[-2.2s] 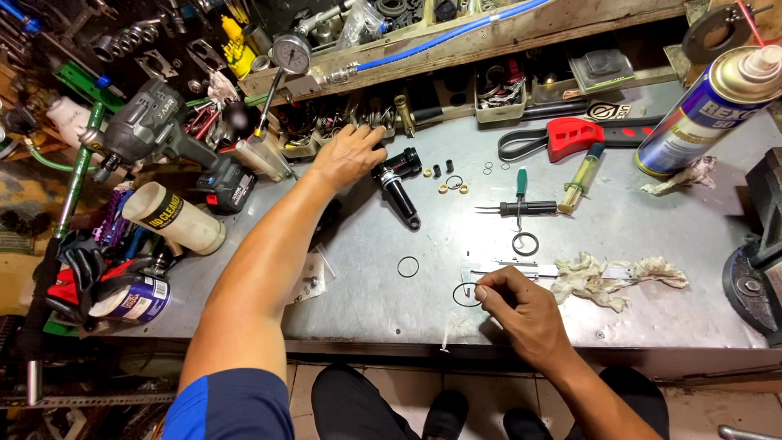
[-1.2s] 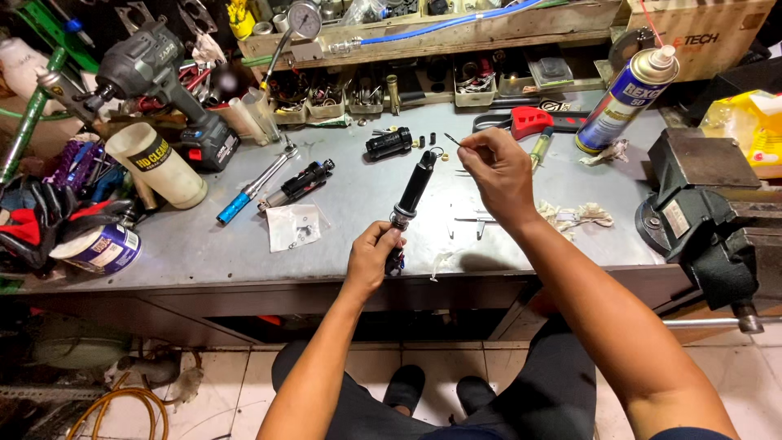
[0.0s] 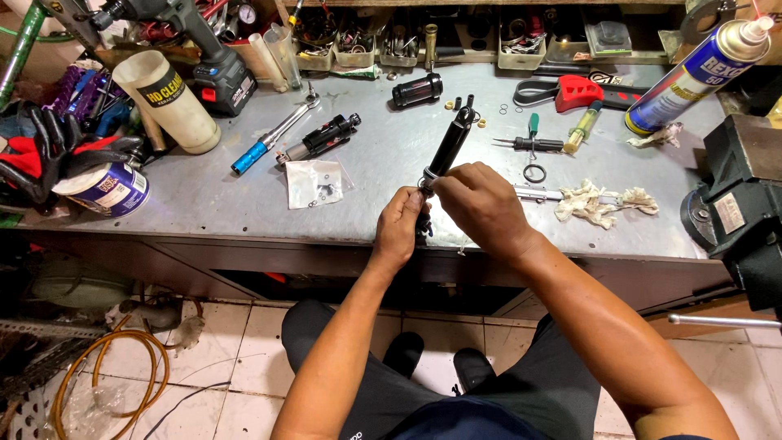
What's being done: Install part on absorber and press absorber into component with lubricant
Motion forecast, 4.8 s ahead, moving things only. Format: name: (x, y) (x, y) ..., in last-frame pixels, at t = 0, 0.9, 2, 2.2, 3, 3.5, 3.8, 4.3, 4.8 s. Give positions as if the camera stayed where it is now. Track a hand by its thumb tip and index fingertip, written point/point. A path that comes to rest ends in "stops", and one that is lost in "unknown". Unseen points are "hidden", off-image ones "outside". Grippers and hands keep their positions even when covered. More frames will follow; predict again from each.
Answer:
black shock absorber with silver collar: (440, 165) (448, 161) (463, 179) (462, 181) (455, 186) (431, 189) (440, 188) (431, 186) (429, 185)
thin black O-ring: (426, 186) hidden hidden hidden hidden (457, 207) hidden hidden hidden
left hand: (417, 192)/(428, 201) (448, 200)/(446, 189) (445, 211)/(451, 189) (449, 220)/(451, 195) (452, 217)/(453, 197) (456, 208)/(455, 200) (460, 207)/(459, 196) (456, 209)/(456, 198) (453, 207)/(452, 193)
right hand: (442, 181)/(437, 187) (466, 186)/(464, 171) (466, 177)/(476, 160) (464, 181)/(474, 161) (457, 189)/(475, 176) (472, 187)/(473, 184) (467, 208)/(465, 197) (469, 207)/(467, 204) (458, 223)/(463, 204)

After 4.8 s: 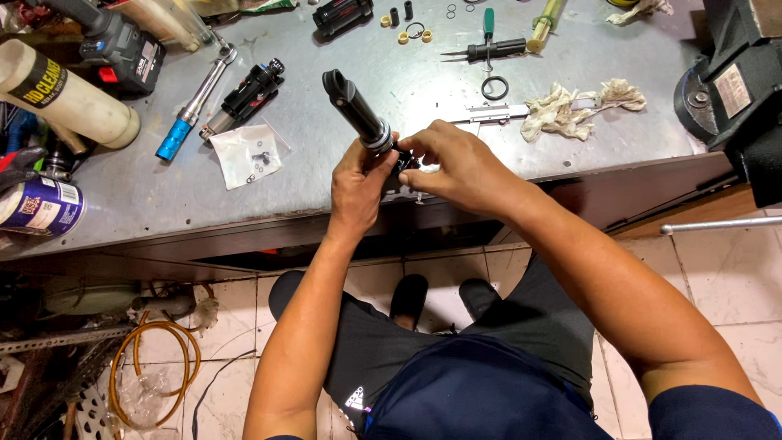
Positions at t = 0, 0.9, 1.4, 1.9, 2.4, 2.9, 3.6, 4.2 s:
black shock absorber with silver collar: (370, 130) (374, 130) (370, 128) (375, 126) (380, 132) (385, 128) (390, 142) (395, 146)
left hand: (399, 151)/(394, 136) (396, 153)/(388, 144) (398, 150)/(392, 141) (400, 153)/(388, 148) (402, 158)/(400, 150) (412, 161)/(405, 152) (412, 167)/(403, 159) (411, 168)/(400, 157)
right hand: (400, 172)/(406, 147) (413, 164)/(408, 159) (396, 180)/(397, 149) (410, 173)/(412, 146) (406, 178)/(402, 150) (405, 184)/(412, 146) (424, 177)/(416, 153) (418, 185)/(406, 158)

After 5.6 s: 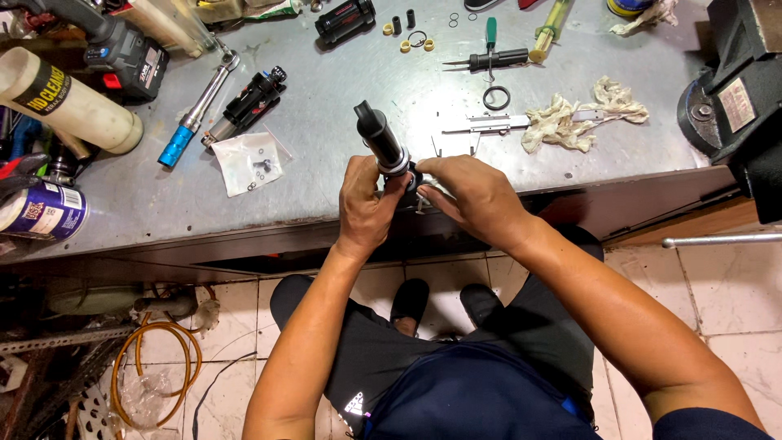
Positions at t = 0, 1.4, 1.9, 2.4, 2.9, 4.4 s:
black shock absorber with silver collar: (387, 152) (392, 155) (402, 157) (392, 155) (383, 152) (343, 175)
green-handled hook pick: (491, 43) (491, 43) (491, 43) (491, 43) (484, 34) (377, 232)
black-handled pointed tool: (494, 59) (494, 59) (494, 59) (494, 59) (476, 62) (479, 69)
left hand: (410, 172)/(398, 172) (411, 177)/(399, 177) (415, 179)/(405, 179) (409, 175)/(401, 174) (398, 176)/(391, 164) (329, 215)/(338, 214)
right hand: (422, 187)/(417, 168) (439, 179)/(433, 161) (423, 193)/(416, 175) (414, 197)/(408, 170) (483, 61)/(477, 51) (399, 238)/(380, 225)

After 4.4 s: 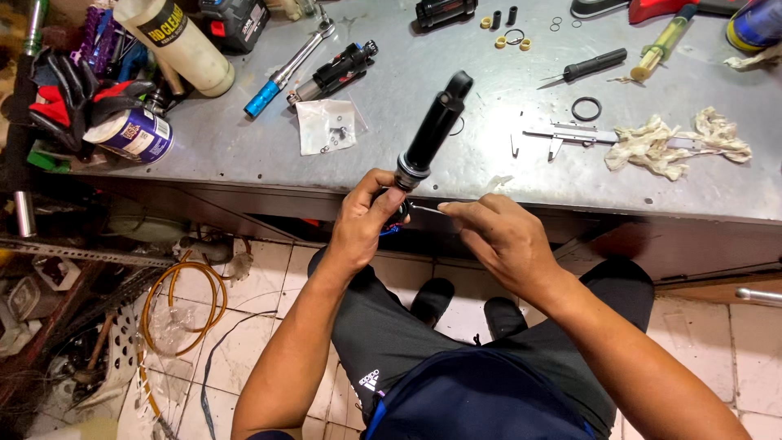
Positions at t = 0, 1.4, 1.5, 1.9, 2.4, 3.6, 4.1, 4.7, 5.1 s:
black shock absorber with silver collar: (422, 153) (438, 160) (443, 163) (445, 161) (463, 191) (453, 198) (405, 159) (433, 134) (492, 14)
green-handled hook pick: (445, 213) (463, 224) (463, 225) (452, 216) (499, 212) (517, 176) (476, 231) (487, 208) (560, 51)
left hand: (400, 188)/(406, 190) (412, 192)/(419, 193) (413, 193)/(418, 194) (415, 191)/(419, 192) (428, 205)/(428, 201) (432, 219)/(428, 212) (398, 207)/(404, 205) (425, 175)/(425, 167) (487, 66)/(485, 51)
right hand: (461, 225)/(446, 208) (458, 223)/(444, 213) (456, 222)/(443, 211) (453, 218)/(443, 207) (510, 200)/(485, 199) (525, 186)/(498, 168) (483, 237)/(474, 230) (489, 216)/(480, 210) (558, 67)/(551, 70)

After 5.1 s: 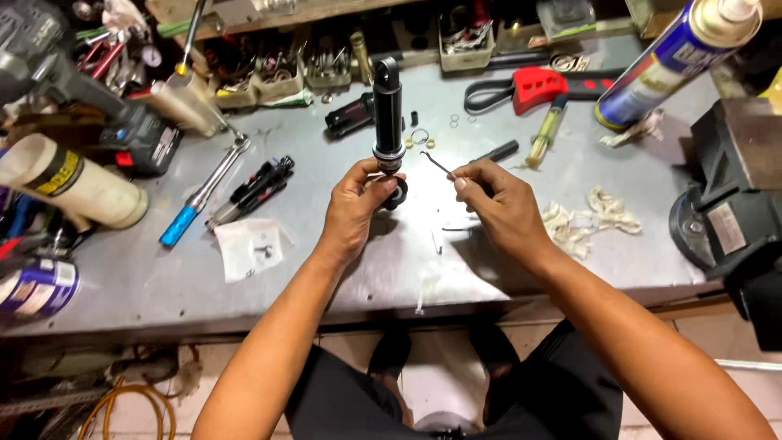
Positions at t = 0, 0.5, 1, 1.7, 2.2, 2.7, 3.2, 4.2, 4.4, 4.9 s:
black shock absorber with silver collar: (389, 134) (430, 60) (415, 59) (434, 64) (434, 60) (442, 63) (448, 68) (492, 89) (493, 89) (440, 57)
green-handled hook pick: (451, 175) (468, 106) (466, 103) (469, 107) (467, 107) (468, 105) (467, 107) (520, 89) (515, 95) (495, 80)
left hand: (394, 180)/(390, 165) (438, 104)/(435, 90) (421, 92)/(418, 85) (431, 93)/(432, 91) (431, 95)/(432, 91) (437, 96)/(438, 94) (438, 90)/(435, 88) (477, 131)/(476, 125) (477, 117)/(479, 109) (437, 90)/(444, 83)
right hand: (455, 180)/(451, 179) (478, 111)/(473, 106) (477, 113)/(468, 100) (477, 111)/(471, 104) (477, 112)/(471, 105) (477, 112)/(472, 105) (478, 112)/(472, 106) (483, 94)/(490, 86) (478, 98)/(495, 72) (500, 83)/(492, 91)

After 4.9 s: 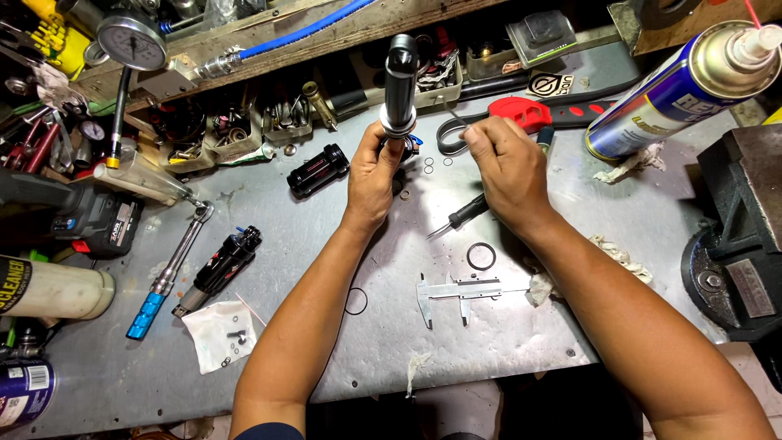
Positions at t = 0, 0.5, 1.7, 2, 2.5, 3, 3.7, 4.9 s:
black shock absorber with silver collar: (398, 104) (397, 97) (413, 104) (410, 106) (412, 106) (393, 97) (373, 83) (377, 307)
green-handled hook pick: (464, 125) (434, 150) (438, 149) (434, 150) (430, 151) (433, 151) (438, 168) (412, 268)
left hand: (400, 141)/(408, 130) (395, 136)/(405, 130) (401, 138)/(415, 136) (399, 137)/(410, 134) (398, 137)/(409, 132) (391, 130)/(405, 127) (373, 125)/(383, 119) (331, 312)/(325, 303)
right hand: (470, 129)/(463, 135) (442, 155)/(432, 145) (445, 156)/(438, 149) (443, 156)/(437, 149) (442, 158)/(434, 149) (444, 157)/(436, 151) (437, 171)/(439, 163) (392, 322)/(381, 295)

